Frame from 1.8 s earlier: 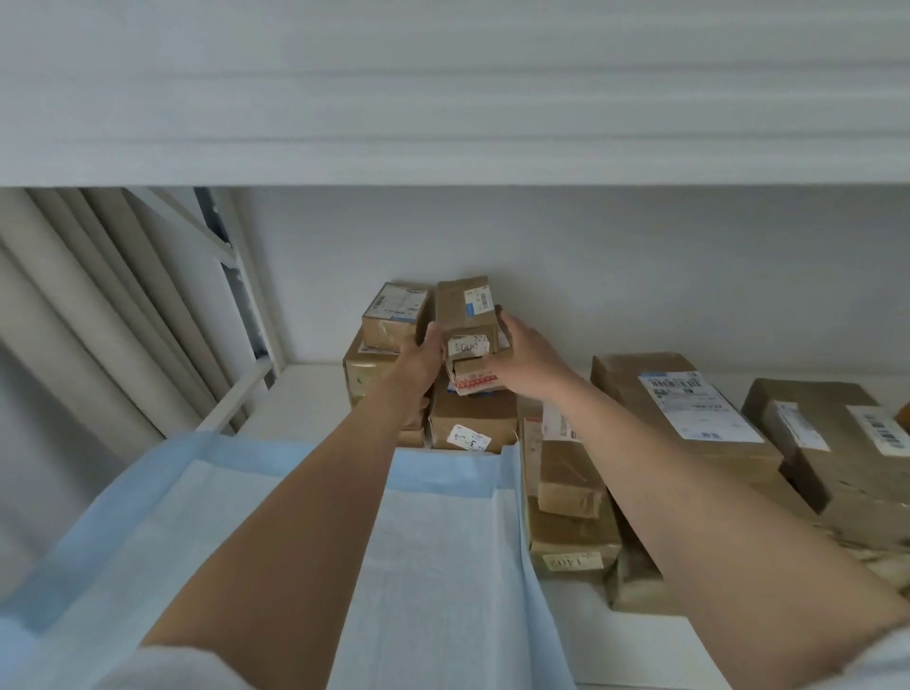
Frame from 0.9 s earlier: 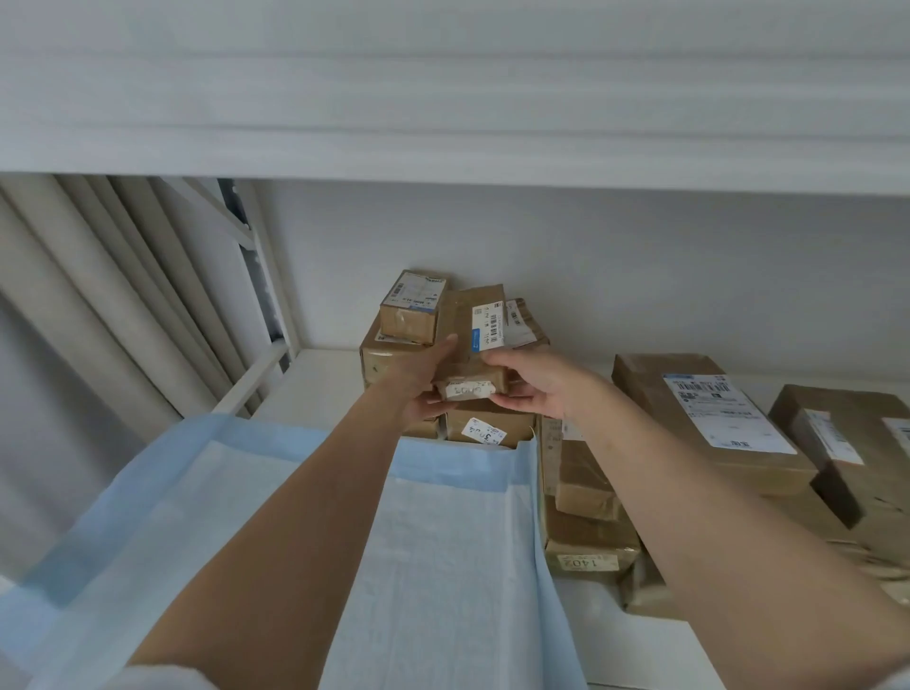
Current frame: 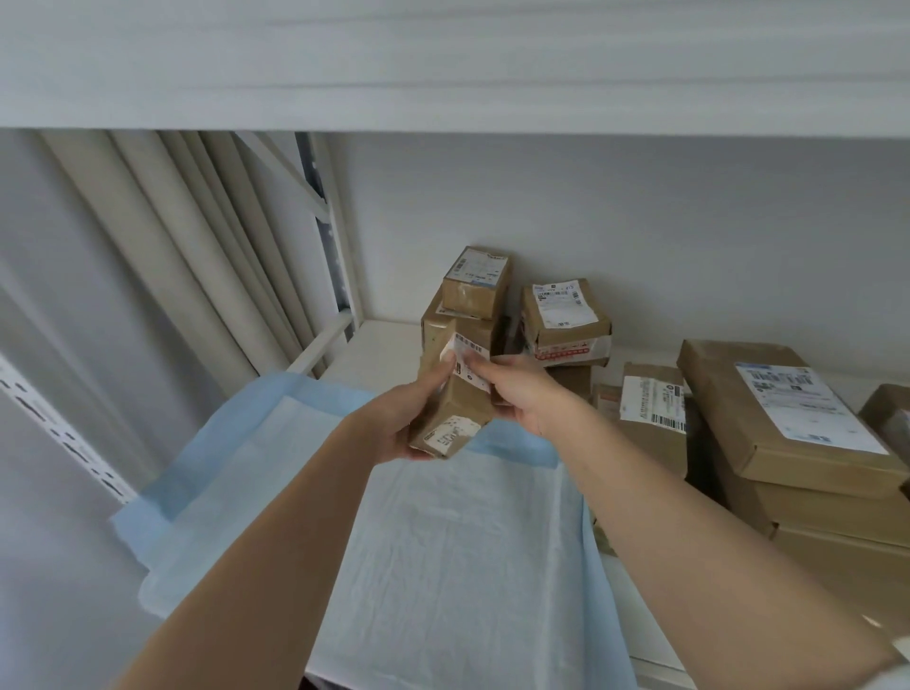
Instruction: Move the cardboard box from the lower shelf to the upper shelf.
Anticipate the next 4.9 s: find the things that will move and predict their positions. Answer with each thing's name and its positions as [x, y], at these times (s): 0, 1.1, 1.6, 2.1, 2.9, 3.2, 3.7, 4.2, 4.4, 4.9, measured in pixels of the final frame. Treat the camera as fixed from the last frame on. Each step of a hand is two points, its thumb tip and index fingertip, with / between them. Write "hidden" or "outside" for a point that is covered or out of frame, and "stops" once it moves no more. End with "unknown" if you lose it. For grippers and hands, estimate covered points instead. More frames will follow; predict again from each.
narrow cardboard box with blue and white sticker: [454, 391] [487, 366] [502, 443] [515, 481] stops
cardboard box with red-printed white tape: [566, 322] [566, 322] [566, 322] [566, 322] [565, 319] [569, 320] [562, 316] [544, 289] [562, 294] [574, 293]
left hand: [458, 357]/[467, 400] [481, 327]/[509, 344] [502, 414]/[495, 423] [500, 452]/[500, 437] [535, 321]/[546, 332] [526, 311]/[535, 328] [515, 296]/[533, 311] [513, 284]/[517, 299] [461, 292]/[458, 292] [475, 272]/[449, 292]
right hand: [461, 352]/[460, 366] [517, 342]/[512, 346] [512, 427]/[510, 424] [523, 451]/[528, 469] [585, 321]/[586, 323] [590, 305]/[626, 311] [555, 308]/[592, 318] [559, 284]/[578, 299] [581, 287]/[608, 304] [599, 281]/[606, 300]

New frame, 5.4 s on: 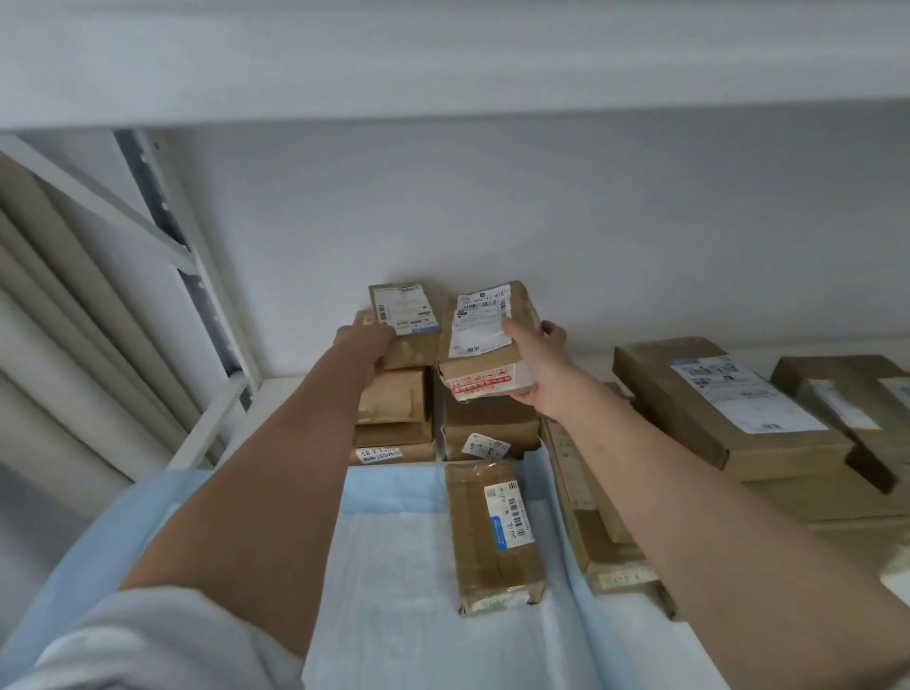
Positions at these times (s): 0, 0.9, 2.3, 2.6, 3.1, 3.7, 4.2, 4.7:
cardboard box with red-printed white tape: [488, 339] [510, 330] [754, 683] outside hidden hidden hidden hidden
small taped cardboard box with white label: [407, 323] [394, 362] [457, 650] hidden hidden hidden hidden hidden
left hand: [393, 335]/[378, 331] [378, 358]/[387, 360] outside unknown
right hand: [503, 327]/[528, 329] [543, 321]/[525, 335] outside/[828, 588] unknown

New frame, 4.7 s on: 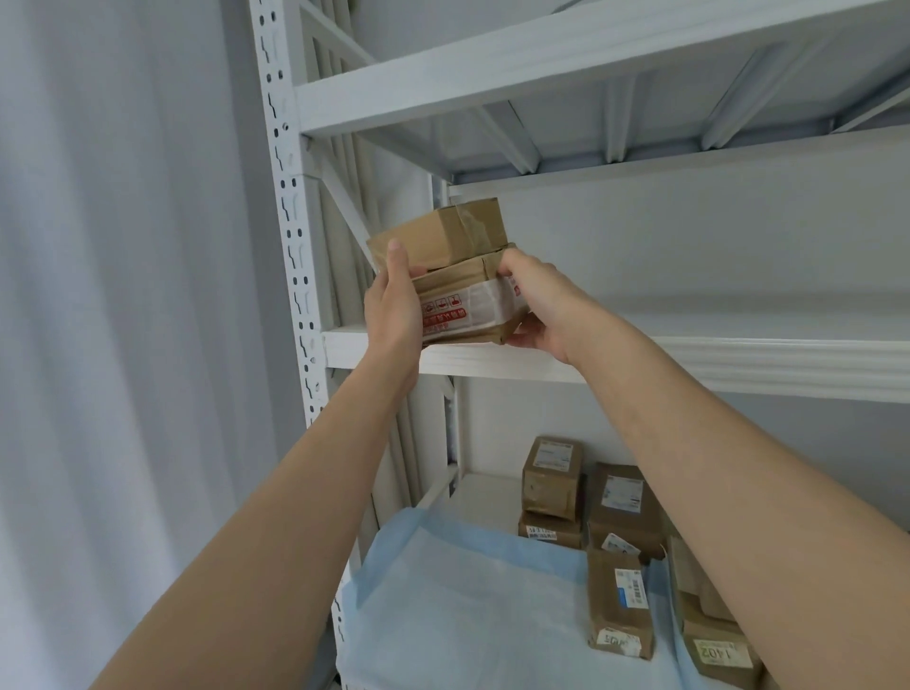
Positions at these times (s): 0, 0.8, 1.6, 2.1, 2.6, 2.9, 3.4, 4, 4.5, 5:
cardboard box with red-printed white tape: [466, 299] [454, 296] [444, 298] [413, 297] [428, 296] [451, 294] [439, 295] [429, 298] stops
small taped cardboard box with white label: [441, 236] [453, 234] [433, 240] [399, 242] [408, 243] [460, 240] [439, 240] [425, 245] [417, 246] [412, 256]
left hand: [392, 240]/[434, 270] [398, 215]/[420, 230] [366, 242]/[394, 266] [349, 243]/[370, 269] [416, 267]/[360, 241] [391, 286]/[371, 266] [379, 235]/[392, 261] [386, 241]/[404, 266] [369, 243]/[392, 264] [475, 403]/[472, 392]
right hand: [494, 269]/[491, 280] [489, 218]/[489, 211] [472, 248]/[492, 249] [446, 255]/[446, 259] [501, 252]/[492, 271] [544, 249]/[545, 264] [501, 232]/[490, 256] [436, 239]/[455, 228] [439, 246]/[462, 230] [525, 379]/[511, 391]

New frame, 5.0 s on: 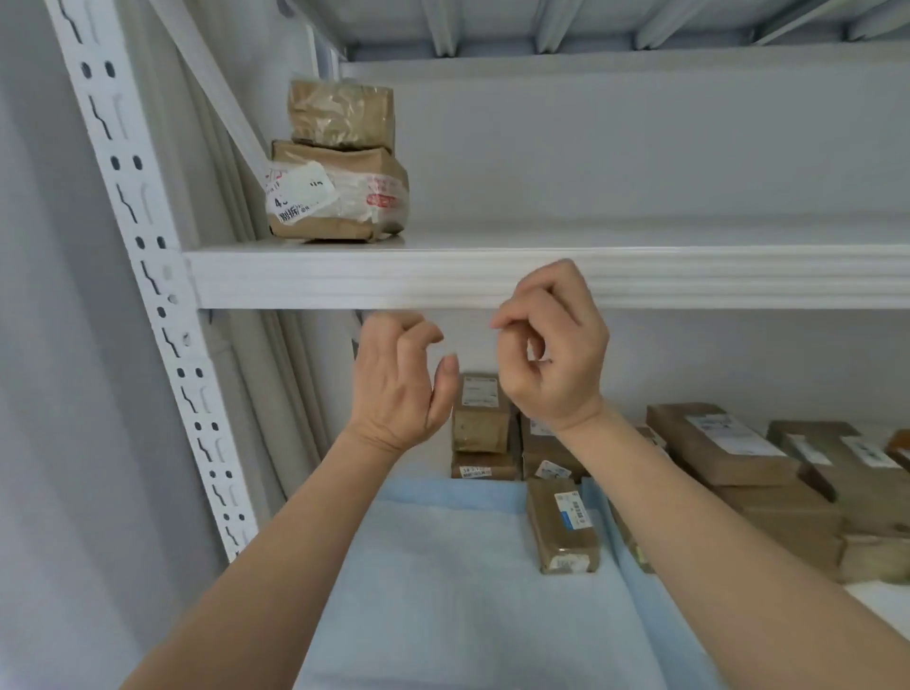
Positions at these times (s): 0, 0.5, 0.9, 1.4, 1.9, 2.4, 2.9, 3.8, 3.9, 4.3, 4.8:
chunky cardboard box with white shipping label: [482, 411] [482, 411] [482, 411] [479, 411] [475, 402] [487, 403] [437, 428] [436, 430] [438, 431] [437, 432] [443, 422]
long cardboard box with blue-edged label: [547, 452] [547, 452] [547, 452] [547, 452] [547, 452] [547, 452] [547, 452] [552, 430] [551, 430] [549, 424] [525, 380]
left hand: [449, 344]/[439, 330] [452, 414]/[436, 415] [448, 400]/[441, 415] [449, 397]/[461, 411] [454, 391]/[457, 400] [484, 386]/[480, 407] [409, 411]/[433, 418] [408, 422]/[436, 431] [408, 422]/[435, 431] [410, 420]/[430, 430] [431, 405]/[438, 420]
right hand: [520, 306]/[499, 324] [538, 443]/[537, 416] [503, 402]/[507, 396] [487, 407]/[503, 407] [479, 379]/[495, 390] [503, 386]/[501, 397] [540, 413]/[556, 407] [513, 450]/[565, 428] [514, 452]/[566, 428] [512, 442]/[560, 423] [555, 369]/[537, 389]

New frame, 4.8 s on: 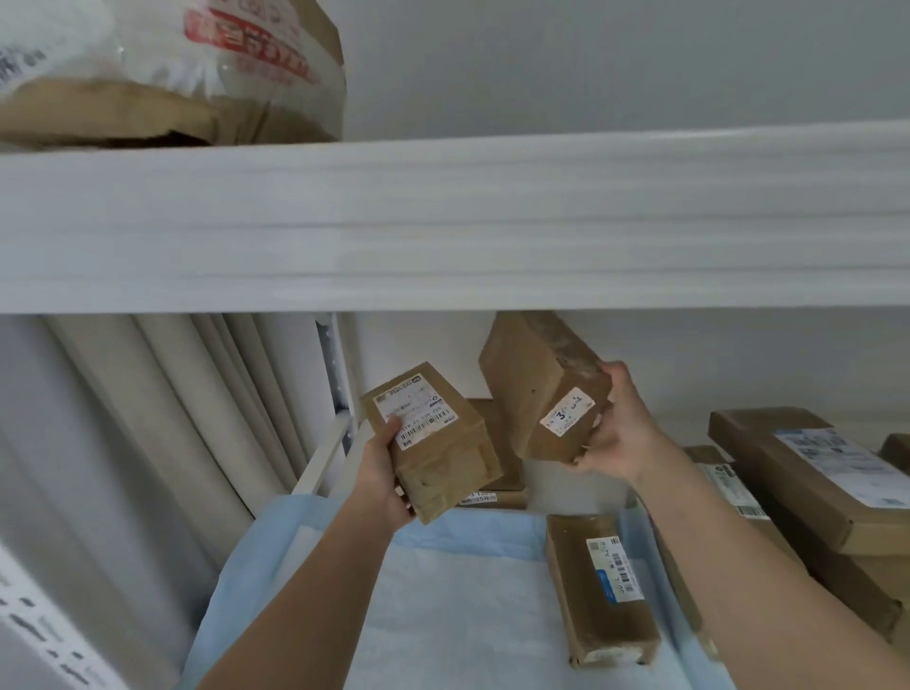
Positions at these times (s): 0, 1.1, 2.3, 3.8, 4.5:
chunky cardboard box with white shipping label: [431, 441] outside hidden hidden hidden
long cardboard box with blue-edged label: [545, 384] [559, 569] hidden outside outside
left hand: [413, 421]/[424, 438] [439, 534]/[427, 538] unknown
right hand: [590, 369]/[562, 396] [647, 614]/[589, 593] unknown

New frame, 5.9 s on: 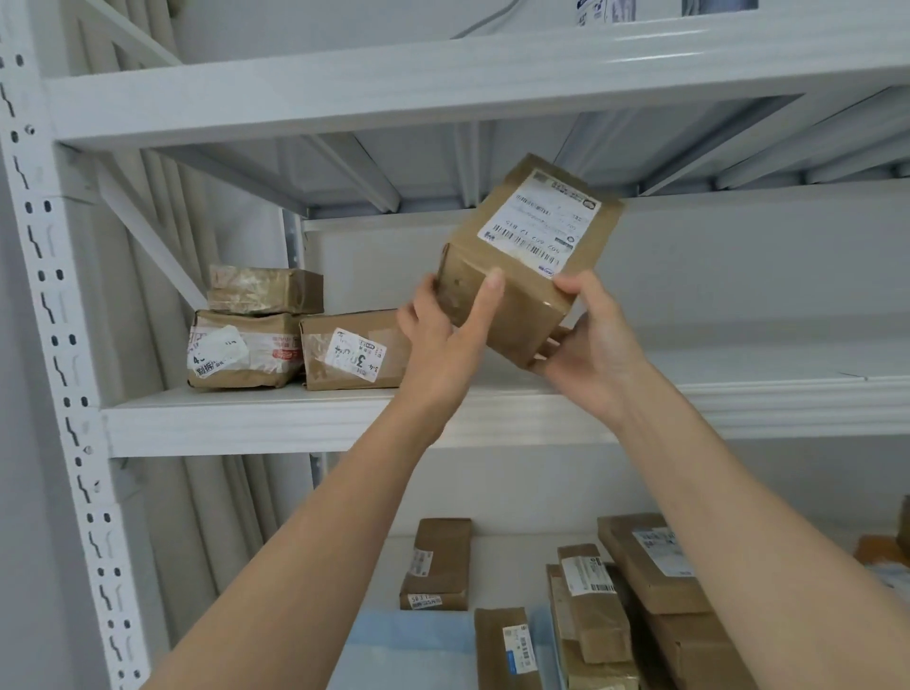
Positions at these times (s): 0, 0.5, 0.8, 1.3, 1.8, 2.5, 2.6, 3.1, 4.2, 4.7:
chunky cardboard box with white shipping label: [528, 259] [531, 290] [561, 283] [520, 323] [485, 334] [474, 328] [474, 328] [474, 328] hidden hidden
flat cardboard box with small stickers: [438, 563] [438, 563] [438, 563] [438, 563] [438, 563] [438, 563] [438, 563] [438, 563] [438, 563] [439, 544]
left hand: [505, 273]/[442, 264] [459, 238]/[467, 235] [451, 261]/[450, 259] [485, 309]/[501, 315] [413, 348]/[434, 342] [381, 474]/[424, 468] [381, 503]/[422, 500] [410, 559]/[418, 585] [399, 546]/[400, 563] [396, 522]/[405, 543]
right hand: [543, 283]/[540, 274] [625, 237]/[588, 251] [615, 241]/[606, 267] [559, 287]/[554, 312] [530, 301]/[536, 273] [563, 467]/[531, 476] [553, 507]/[520, 524] [493, 570]/[475, 566] [454, 568]/[464, 588] [447, 566]/[452, 531]

